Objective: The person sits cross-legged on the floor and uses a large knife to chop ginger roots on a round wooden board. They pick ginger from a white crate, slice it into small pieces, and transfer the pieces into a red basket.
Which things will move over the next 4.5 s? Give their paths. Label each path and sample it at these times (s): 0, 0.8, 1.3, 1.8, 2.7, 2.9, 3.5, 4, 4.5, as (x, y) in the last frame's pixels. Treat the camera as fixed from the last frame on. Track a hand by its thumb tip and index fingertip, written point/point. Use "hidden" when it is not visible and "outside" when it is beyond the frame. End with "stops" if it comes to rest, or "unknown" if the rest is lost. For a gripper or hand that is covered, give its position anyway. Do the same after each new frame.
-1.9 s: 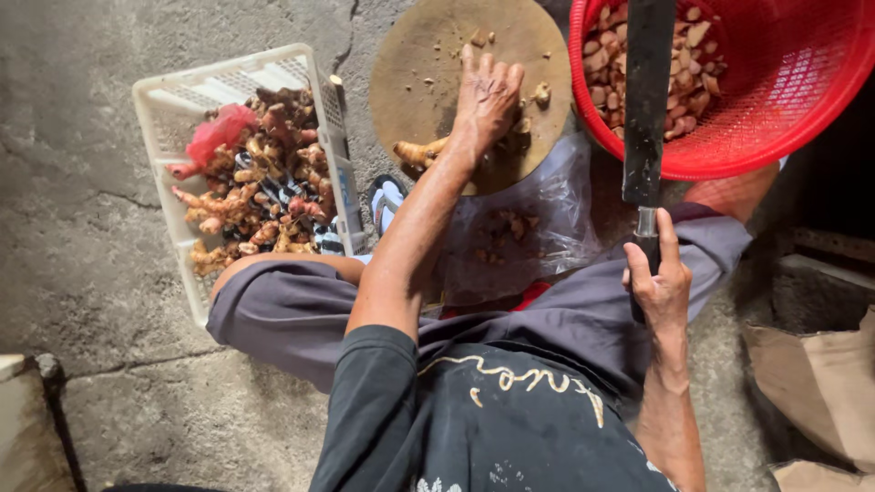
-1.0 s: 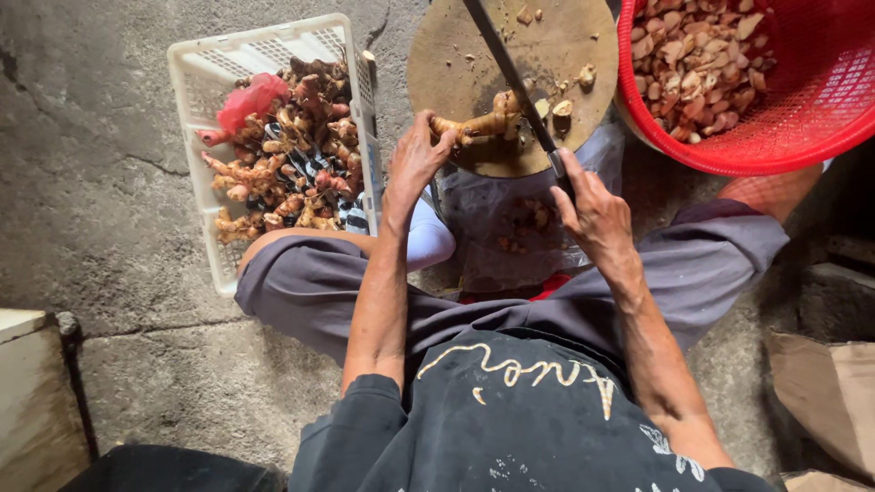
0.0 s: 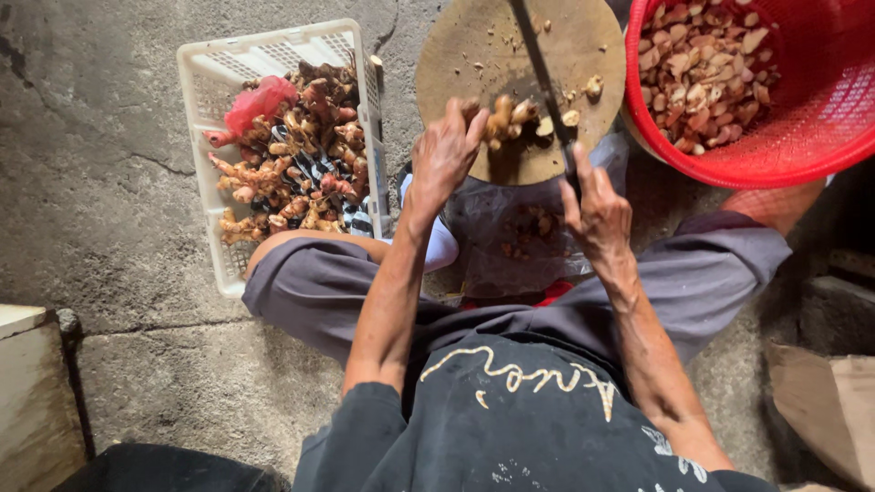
large black knife: (547, 93) (538, 89) (536, 95) (523, 98) (528, 96) (527, 91) (556, 88) (525, 91) (531, 98)
left hand: (482, 115)/(467, 108) (489, 131)/(466, 123) (486, 129)/(465, 129) (490, 119)/(466, 122) (496, 104)/(469, 107) (491, 106)/(466, 107) (486, 98)/(462, 100) (474, 101)/(463, 94) (478, 99)/(457, 98)
right hand: (561, 185)/(579, 144) (559, 182)/(578, 137) (552, 185)/(569, 144) (550, 195)/(563, 152) (552, 184)/(561, 141) (556, 185)/(569, 142) (570, 178)/(590, 134) (555, 184)/(569, 141) (562, 182)/(573, 141)

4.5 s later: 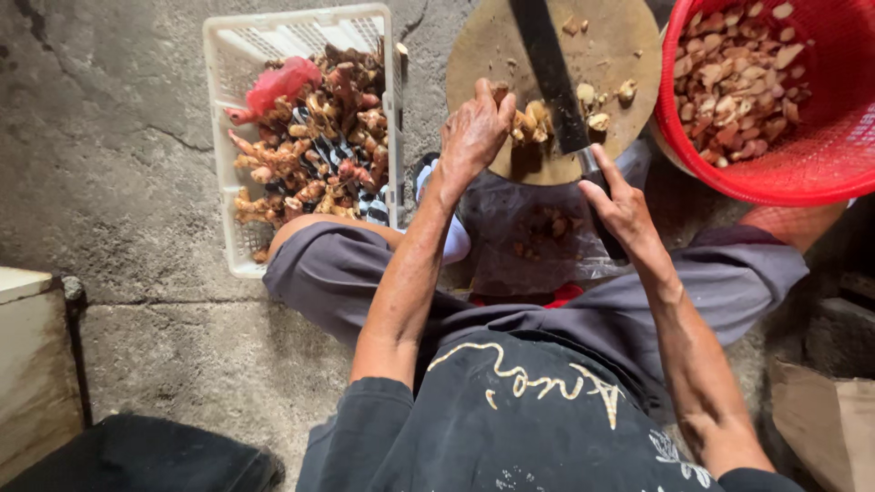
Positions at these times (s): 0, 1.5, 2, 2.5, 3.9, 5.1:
large black knife: (562, 98) (530, 98) (542, 99) (571, 92) (541, 94) (527, 101)
knobby ginger root: (524, 120) (506, 119) (507, 122) (504, 121) (507, 118) (499, 119)
left hand: (508, 95)/(487, 92) (488, 103)/(484, 99) (481, 98)/(480, 108) (475, 102)/(487, 111) (493, 111)/(496, 96) (491, 103)/(494, 99)
right hand: (585, 185)/(600, 145) (567, 201)/(576, 160) (570, 196)/(578, 153) (585, 183)/(606, 142) (566, 189)/(577, 147) (554, 196)/(566, 153)

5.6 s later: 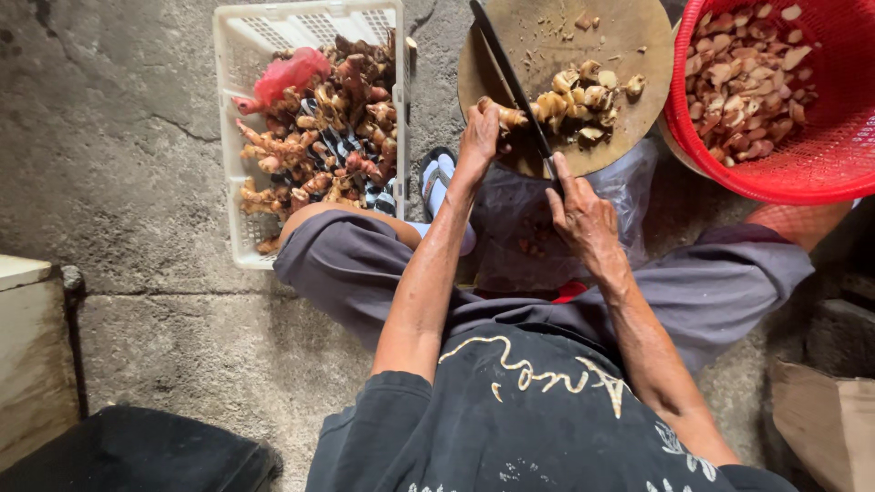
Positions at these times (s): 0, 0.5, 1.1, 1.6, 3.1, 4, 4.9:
large black knife: (522, 104) (587, 105) (593, 184) (659, 177) (576, 193) (577, 103) (625, 106)
knobby ginger root: (506, 118) (498, 109) (487, 97) (487, 97) (506, 91) (562, 132) (539, 124)
pile of chopped ginger chunks: (577, 101) (577, 101) (592, 91) (687, 73) (742, 96) hidden hidden
left hand: (505, 120)/(503, 103) (512, 82)/(499, 37) (619, 96)/(613, 51) (727, 67)/(715, 26) (511, 105)/(501, 86) (543, 158)/(555, 137) (550, 118)/(563, 86)
right hand: (549, 196)/(559, 154) (598, 208)/(623, 169) (589, 252)/(607, 219) (634, 262)/(664, 227) (593, 268)/(612, 231) (592, 182)/(611, 138) (618, 196)/(652, 156)

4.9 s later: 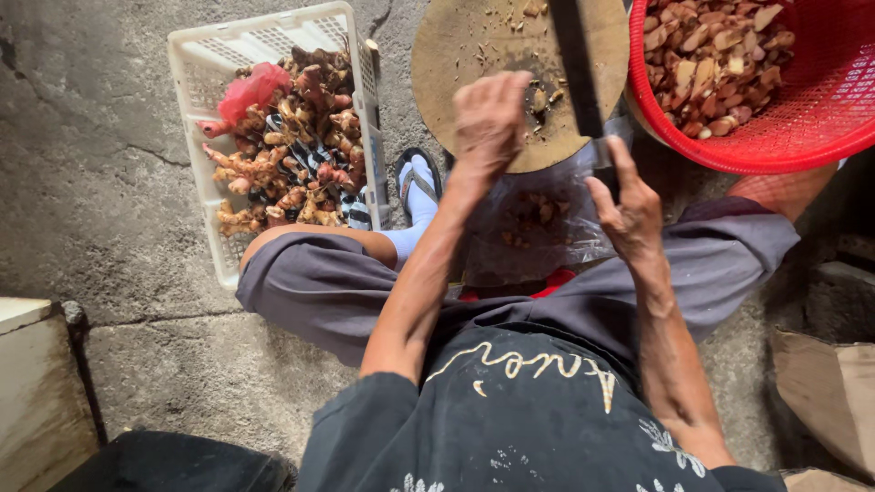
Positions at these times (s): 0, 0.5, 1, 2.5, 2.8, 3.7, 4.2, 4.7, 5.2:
large black knife: (584, 89) (628, 124) (520, 113) (542, 85) (562, 80) (544, 99) (509, 104) (614, 106) (599, 109)
knobby ginger root: (500, 116) (488, 113) (495, 117) (517, 113) (526, 112) (510, 113) (486, 107) (462, 104) (462, 104)
left hand: (511, 108)/(519, 75) (571, 183)/(568, 159) (490, 137)/(479, 115) (518, 109)/(501, 106) (525, 107)/(509, 104) (506, 106)/(489, 102) (484, 99)/(488, 95) (536, 93)/(537, 63) (574, 195)/(577, 171)
right hand: (588, 181)/(617, 137) (622, 217)/(653, 179) (546, 204)/(562, 164) (573, 180)/(585, 136) (577, 175)/(594, 131) (554, 182)/(573, 137) (542, 176)/(547, 134) (615, 194)/(643, 150) (610, 213)/(634, 174)

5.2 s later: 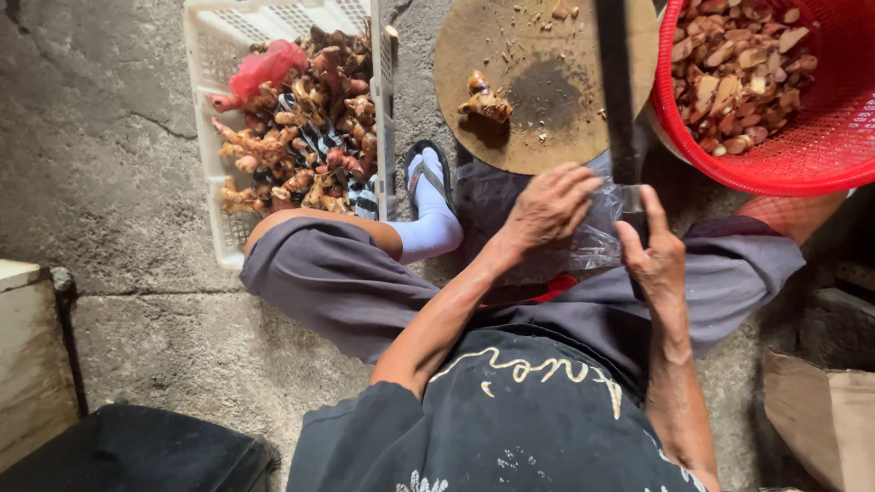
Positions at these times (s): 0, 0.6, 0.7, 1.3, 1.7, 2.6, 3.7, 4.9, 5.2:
large black knife: (619, 116) (576, 94) (588, 88) (593, 81) (575, 81) (538, 77) (517, 77) (542, 77) (539, 82)
knobby ginger root: (484, 101) (528, 110) (533, 112) (532, 111) (531, 110) (525, 107) (513, 104) (525, 108) (530, 109)
left hand: (586, 201)/(591, 177) (517, 133)/(506, 119) (523, 137)/(512, 125) (525, 140)/(512, 129) (527, 138)/(513, 126) (525, 133)/(510, 119) (525, 125)/(512, 116) (526, 128)/(514, 122) (517, 123)/(515, 120)
right hand: (621, 222)/(648, 185) (588, 196)/(611, 155) (589, 184)/(617, 142) (583, 177)/(607, 135) (587, 181)/(608, 138) (569, 179)/(584, 138) (547, 175)/(558, 132) (569, 175)/(584, 131) (567, 176)/(579, 130)

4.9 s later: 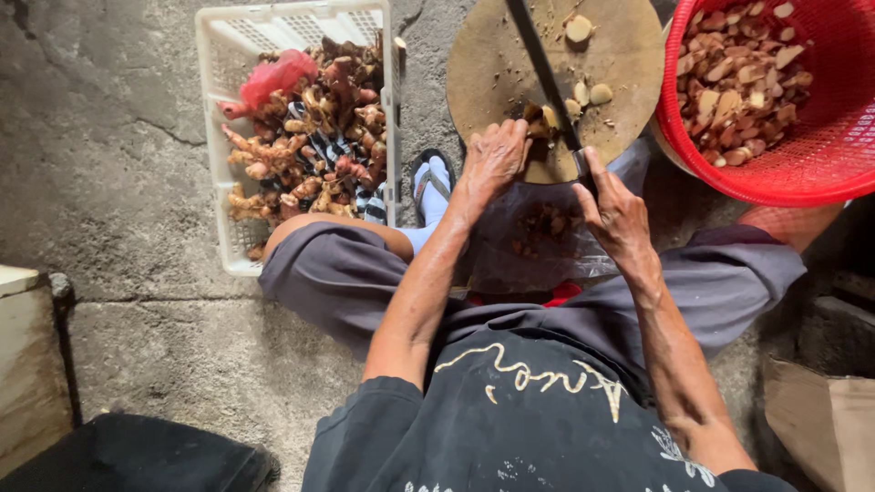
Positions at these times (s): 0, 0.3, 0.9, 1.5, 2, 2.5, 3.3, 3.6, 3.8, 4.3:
large black knife: (551, 90) (549, 95) (539, 98) (534, 99) (581, 94) (554, 97) (640, 143) (612, 176) (587, 179) (578, 177)
handful of ginger slices: (580, 98) (580, 98) (580, 98) (580, 98) (580, 98) (580, 98) (580, 98) (583, 90) (570, 100) (562, 125)
left hand: (533, 139)/(521, 134) (524, 134)/(522, 131) (525, 133)/(521, 129) (521, 133)/(522, 129) (534, 146)/(518, 138) (530, 140)/(517, 132) (546, 92)/(531, 56) (608, 60)/(598, 13) (583, 101)/(572, 64) (564, 103)/(563, 78)
right hand: (577, 186)/(592, 143) (574, 187)/(587, 142) (567, 186)/(577, 142) (567, 185)/(577, 144) (573, 182)/(601, 141) (569, 192)/(588, 149) (627, 233)/(655, 199) (605, 253)/(626, 220) (586, 258)/(605, 223) (576, 258)/(600, 220)

